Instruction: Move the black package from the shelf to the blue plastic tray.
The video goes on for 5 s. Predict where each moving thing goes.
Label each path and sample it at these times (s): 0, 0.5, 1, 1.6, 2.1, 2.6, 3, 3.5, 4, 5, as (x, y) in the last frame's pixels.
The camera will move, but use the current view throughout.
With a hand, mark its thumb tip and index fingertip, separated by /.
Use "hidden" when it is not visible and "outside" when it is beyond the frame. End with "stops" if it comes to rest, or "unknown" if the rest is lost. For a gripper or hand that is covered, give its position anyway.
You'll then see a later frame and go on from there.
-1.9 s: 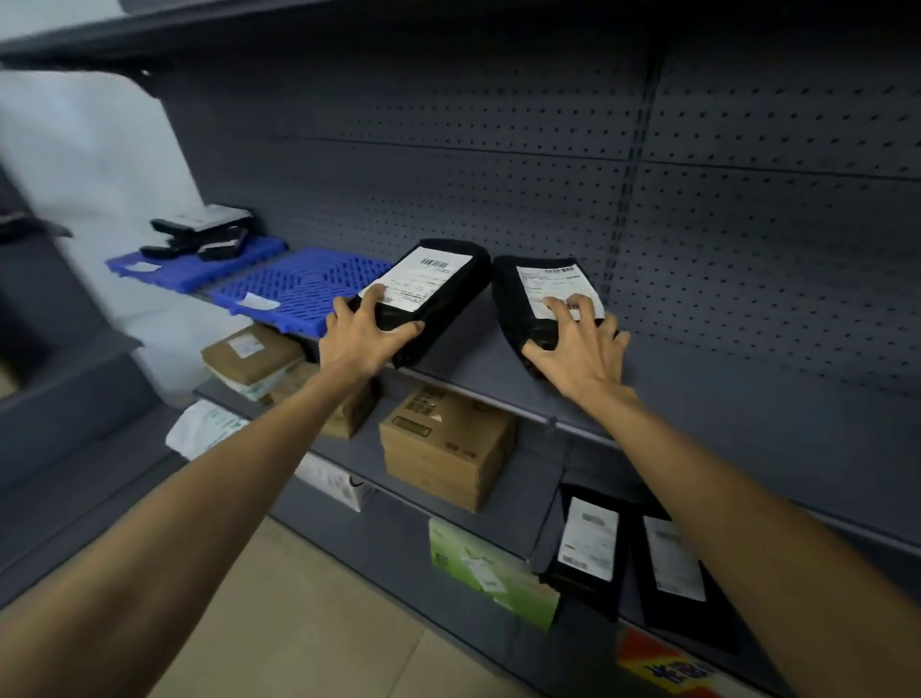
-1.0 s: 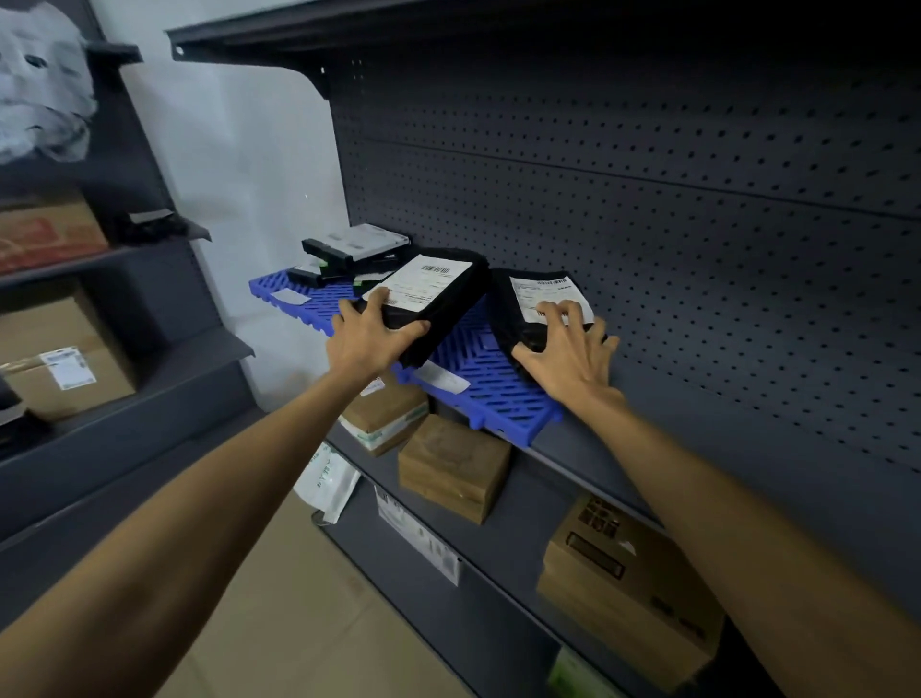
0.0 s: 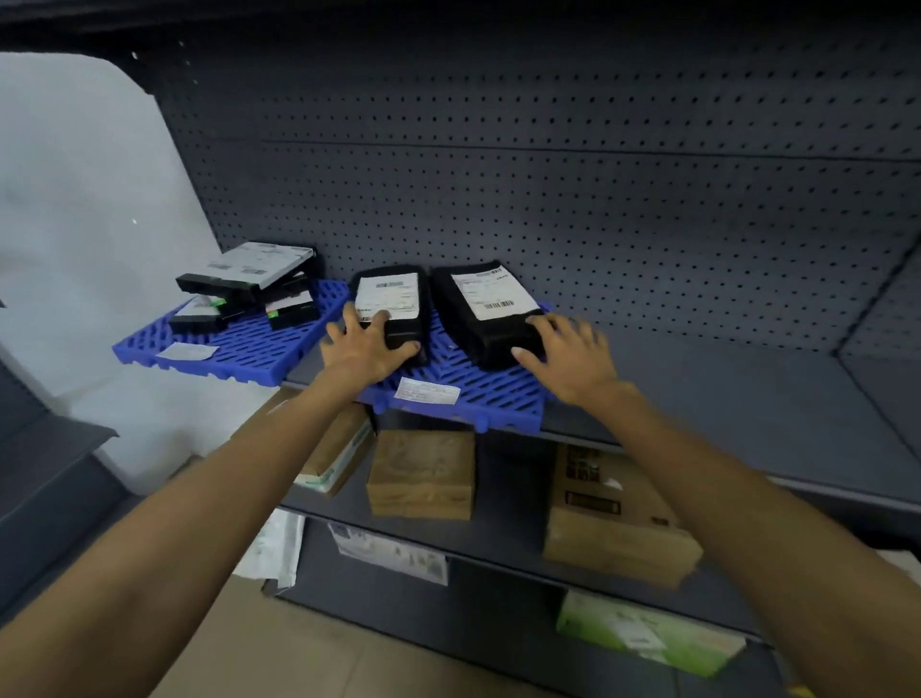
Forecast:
black package with white label: (390, 305) (393, 336) stops
black package with white label: hidden outside outside outside outside outside outside outside outside (681, 404)
black package with white label: hidden outside outside outside outside outside outside outside outside (783, 349)
left hand: (418, 343)/(384, 314) (591, 376)/(609, 341) outside outside outside outside outside outside outside (698, 436)/(607, 392)
right hand: (517, 348)/(534, 317) (807, 466)/(789, 427) outside outside outside outside outside outside outside (721, 416)/(720, 314)

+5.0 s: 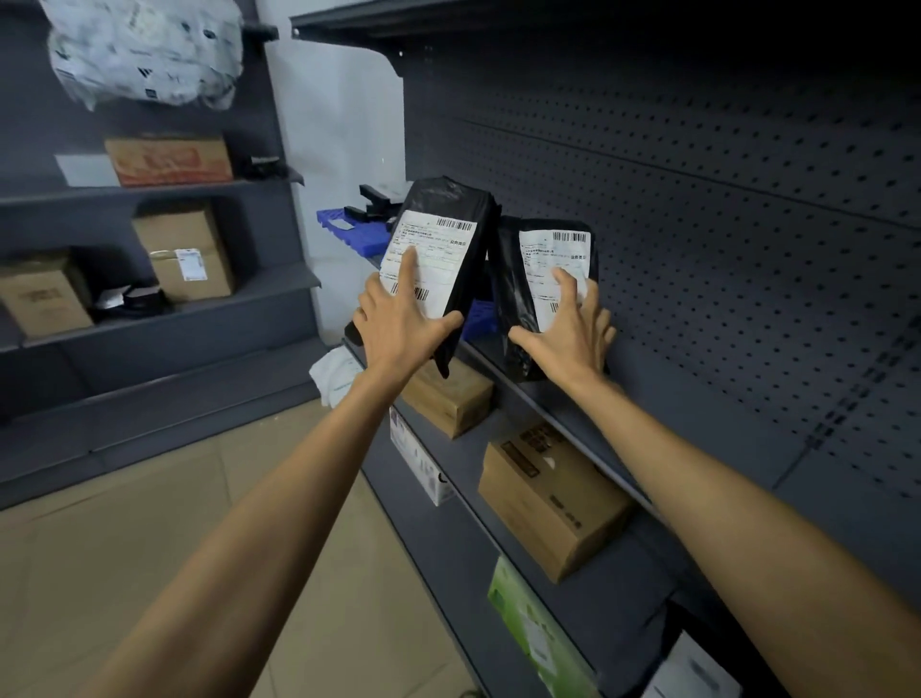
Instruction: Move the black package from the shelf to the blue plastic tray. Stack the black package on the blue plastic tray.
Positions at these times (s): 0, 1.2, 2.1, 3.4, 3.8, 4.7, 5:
black package with white label: (432, 266) (439, 211) (431, 226) stops
black package with white label: (550, 288) (497, 214) (490, 230) stops
black package with white label: (691, 665) (691, 665) (691, 665) (691, 665) (687, 693) outside (465, 651)
black package with white label: outside outside outside outside outside outside (565, 679)
left hand: (459, 310)/(405, 247) (464, 221)/(456, 215) (535, 424)/(568, 414) outside outside/(694, 690) outside/(577, 695) outside/(441, 655)
right hand: (512, 332)/(556, 268) (493, 246)/(513, 225) (601, 530)/(638, 516) outside outside outside outside/(593, 694)

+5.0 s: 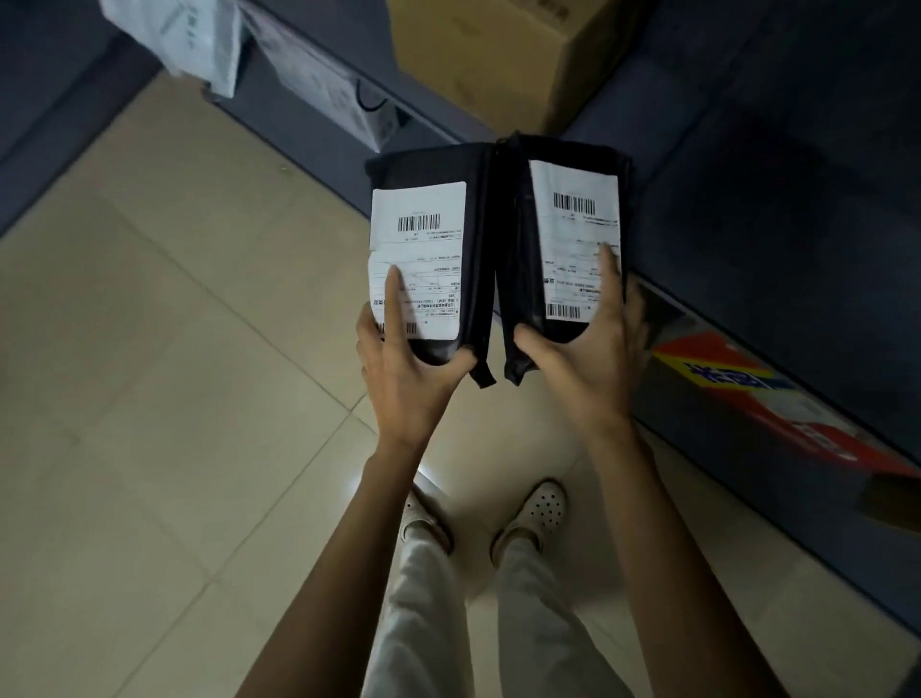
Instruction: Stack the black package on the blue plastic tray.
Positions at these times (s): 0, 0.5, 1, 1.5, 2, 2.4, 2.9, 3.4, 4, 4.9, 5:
black package with white label: (424, 259) outside hidden hidden hidden hidden hidden hidden hidden hidden hidden
black package with white label: (568, 248) outside hidden hidden hidden hidden hidden hidden hidden hidden hidden
left hand: (473, 347)/(389, 273) outside unknown
right hand: (517, 327)/(612, 243) outside unknown

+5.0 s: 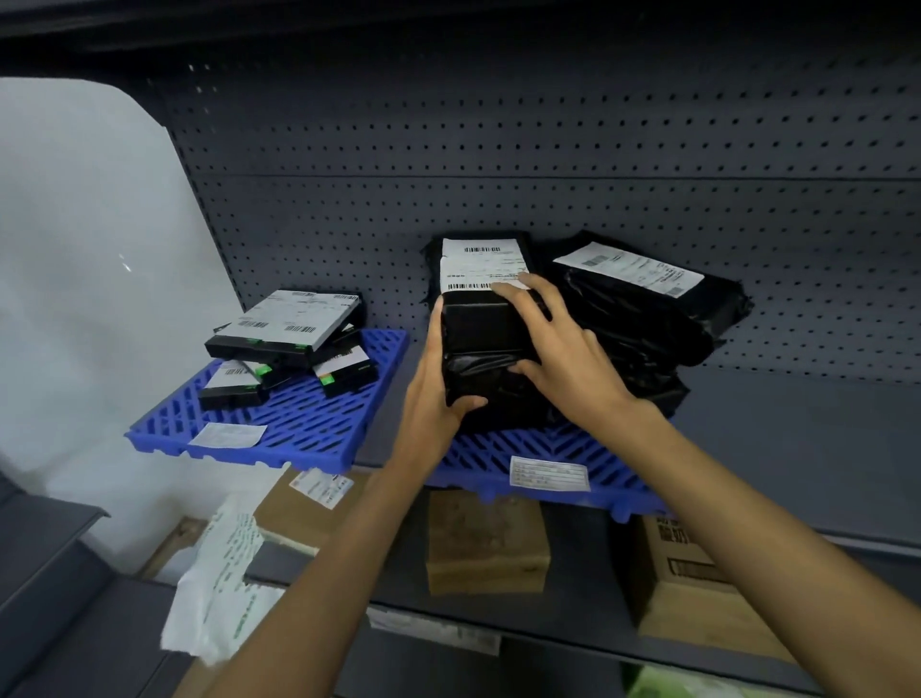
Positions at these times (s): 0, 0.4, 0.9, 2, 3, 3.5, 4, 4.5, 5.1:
black package with white label: (633, 355) (633, 355) (633, 355) (633, 355) (633, 355) (665, 393) (628, 393) (598, 389) (598, 389)
black package with white label: (482, 285) (493, 279) (498, 279) (512, 280) (512, 280) (512, 280) (512, 280) (501, 277) (500, 278)
black package with white label: (643, 288) (643, 288) (682, 293) (625, 296) (609, 298) (590, 302) (564, 299) (573, 297) (589, 296)
left hand: (500, 388)/(438, 302) (497, 383)/(445, 293) (544, 342)/(530, 263) (736, 351)/(696, 300) (704, 352)/(687, 302) (654, 400)/(667, 321) (595, 413)/(626, 314) (520, 324)/(499, 277) (498, 364)/(507, 286)
right hand: (522, 363)/(500, 283) (529, 355)/(506, 277) (568, 313)/(560, 254) (712, 354)/(694, 284) (713, 350)/(698, 278) (674, 409)/(702, 307) (639, 412)/(682, 306) (617, 413)/(662, 308) (605, 418)/(639, 316)

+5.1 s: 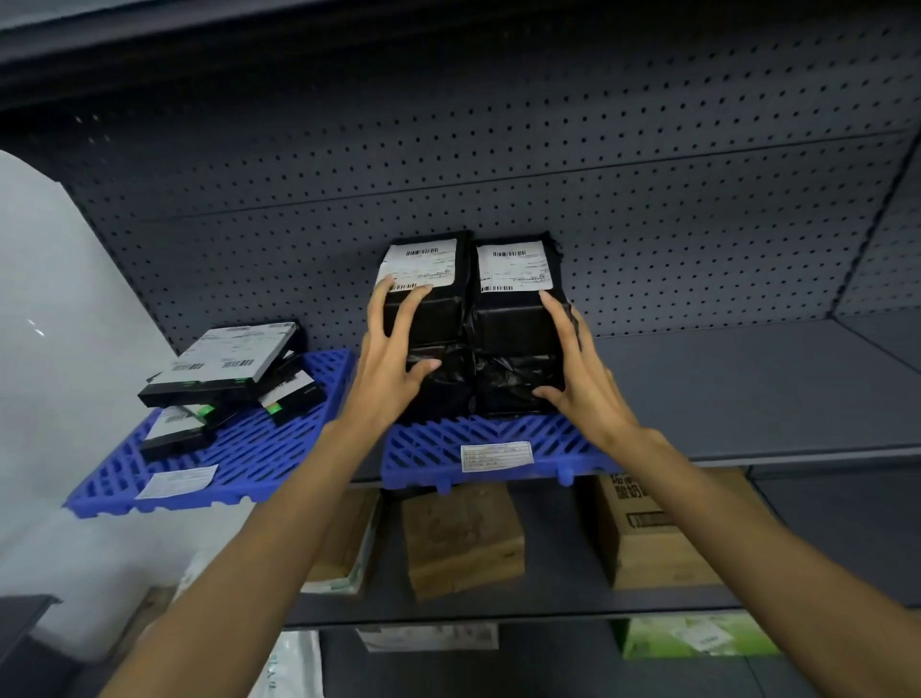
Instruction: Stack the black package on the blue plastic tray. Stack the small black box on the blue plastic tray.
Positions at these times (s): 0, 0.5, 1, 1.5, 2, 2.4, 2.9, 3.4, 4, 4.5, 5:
black package with white label: (515, 288) (524, 283) (524, 263) stops
small black box with label: (199, 360) (199, 360) (199, 360) (200, 356) (186, 359) (181, 359) (191, 365) (184, 365) (209, 362) (222, 355) (232, 353)
small black box with label: (249, 358) (249, 358) (249, 358) (244, 349) (248, 346) (248, 345) (246, 353) (239, 353) (260, 354) (269, 354) (280, 354)
small black box with label: (178, 430) (178, 430) (178, 430) (178, 430) (178, 430) (176, 429) (173, 426) (181, 437) (197, 434) (203, 421) (210, 419)
small black box with label: (292, 396) (292, 396) (292, 396) (292, 396) (292, 396) (292, 396) (286, 404) (262, 413) (265, 421) (266, 411) (276, 411)
left hand: (434, 363)/(427, 289) (433, 357)/(434, 281) (289, 375)/(274, 327) (174, 405)/(166, 363) (192, 399)/(189, 373) (228, 402)/(206, 366) (196, 432)/(184, 372) (197, 441)/(168, 376) (213, 438)/(188, 375) (206, 428)/(198, 365) (199, 422)/(208, 363)
right hand: (539, 395)/(547, 298) (527, 352)/(544, 285) (320, 342)/(311, 314) (226, 394)/(224, 356) (291, 368)/(238, 351) (280, 386)/(244, 344) (275, 424)/(234, 356) (250, 431)/(228, 354) (246, 427)/(245, 357) (265, 408)/(253, 359) (294, 404)/(258, 360)

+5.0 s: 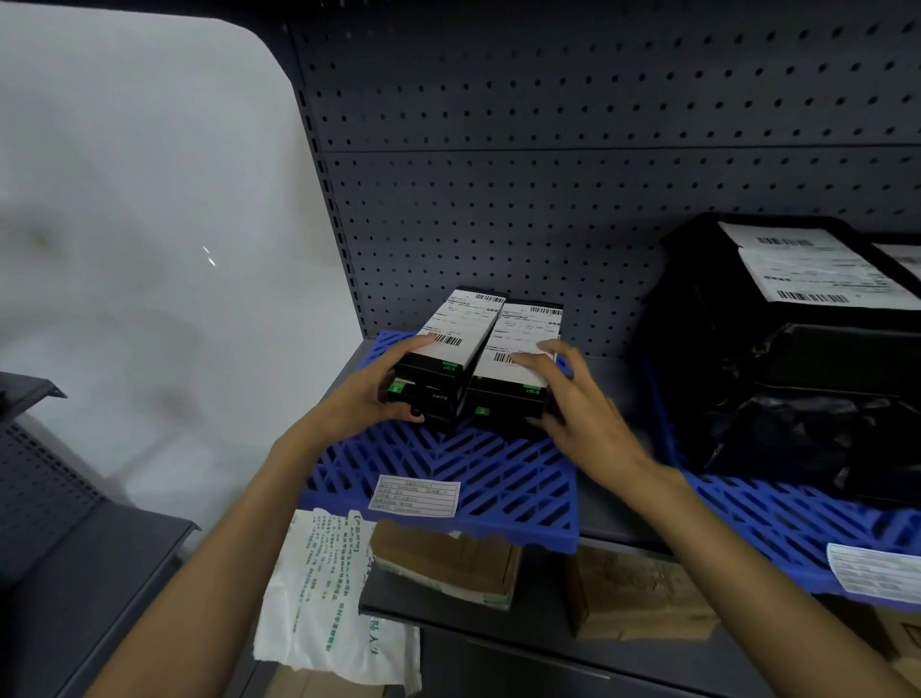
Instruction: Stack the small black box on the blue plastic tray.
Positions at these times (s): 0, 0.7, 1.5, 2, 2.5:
small black box with label: (520, 347) (518, 335) (504, 336) stops
small black box with label: (420, 391) (439, 391) (427, 395) (427, 395) (439, 388)
left hand: (419, 416)/(433, 343) (447, 409)/(441, 340) (435, 424)/(428, 344) (430, 419)/(427, 356) (429, 410)/(422, 345)
right hand: (540, 417)/(512, 356) (512, 429)/(506, 342) (491, 419)/(491, 341) (487, 413)/(489, 342) (486, 415)/(489, 341)

